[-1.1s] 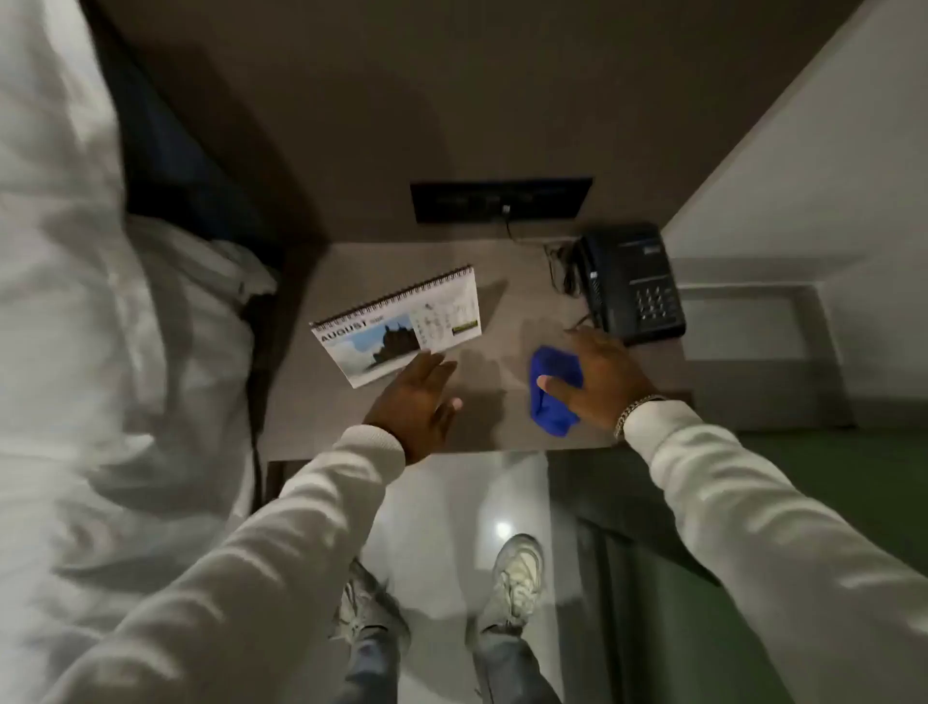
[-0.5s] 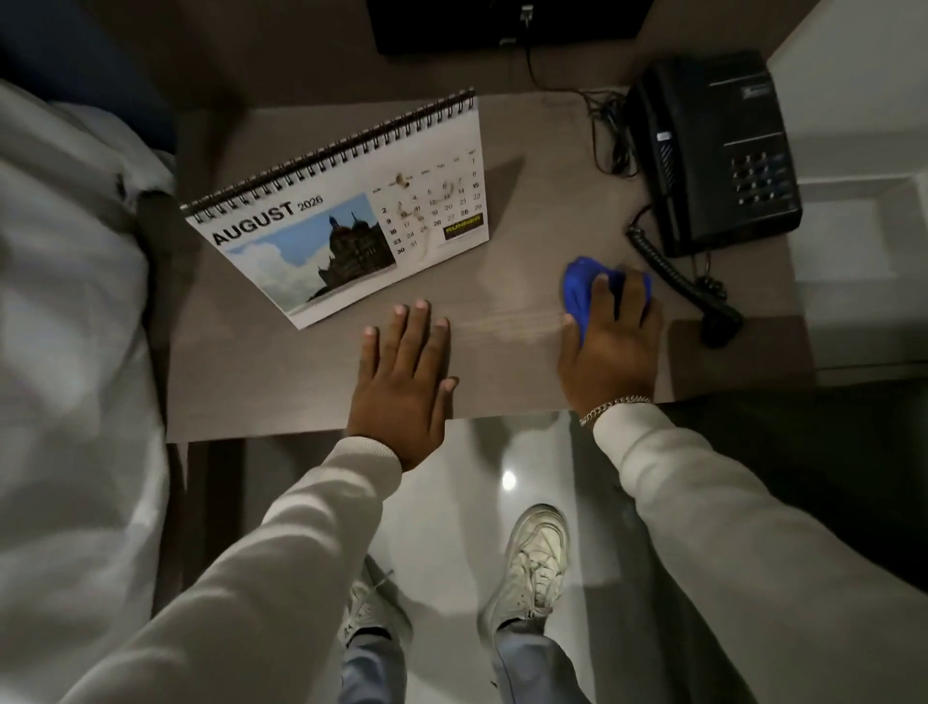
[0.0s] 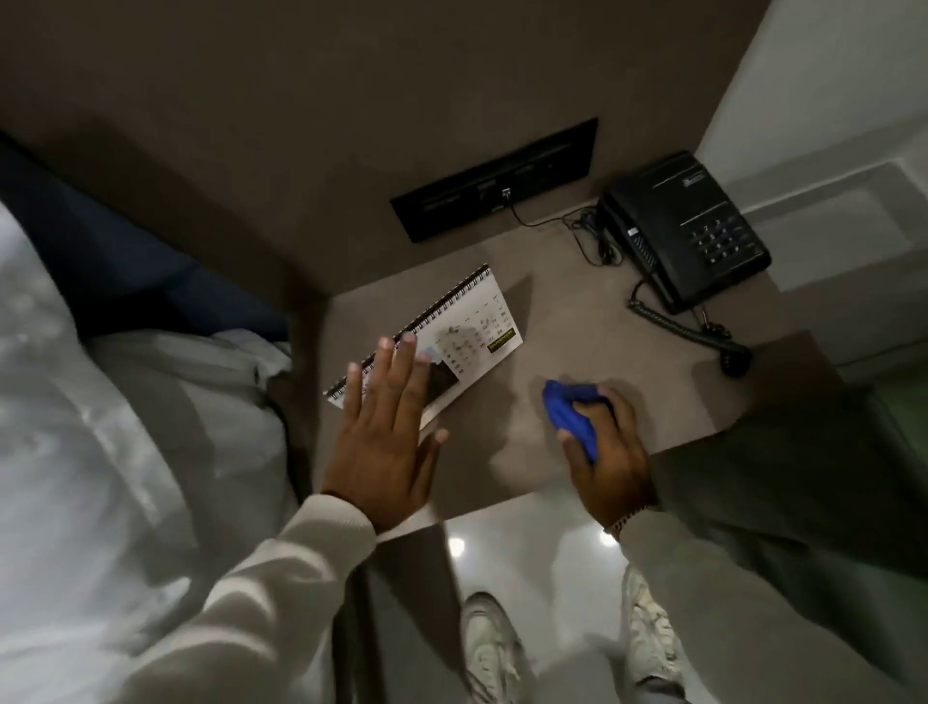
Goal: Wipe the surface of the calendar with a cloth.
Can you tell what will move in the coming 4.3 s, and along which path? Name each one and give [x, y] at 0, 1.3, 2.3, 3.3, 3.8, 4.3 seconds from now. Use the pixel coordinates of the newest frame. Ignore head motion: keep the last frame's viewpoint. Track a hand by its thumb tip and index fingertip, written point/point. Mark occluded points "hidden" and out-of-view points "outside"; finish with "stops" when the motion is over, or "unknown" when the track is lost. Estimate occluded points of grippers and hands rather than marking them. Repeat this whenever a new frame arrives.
blue cloth: [577, 414] [452, 393] [455, 384] [480, 345] [495, 336] [495, 334]
left hand: [443, 427]/[422, 356] [434, 394]/[451, 304] [435, 389]/[453, 307] [430, 387]/[449, 306] stops
right hand: [567, 438]/[577, 412] [417, 389]/[453, 369] [422, 382]/[455, 357] [451, 346]/[483, 316] [468, 334]/[504, 313] [474, 338]/[507, 318]

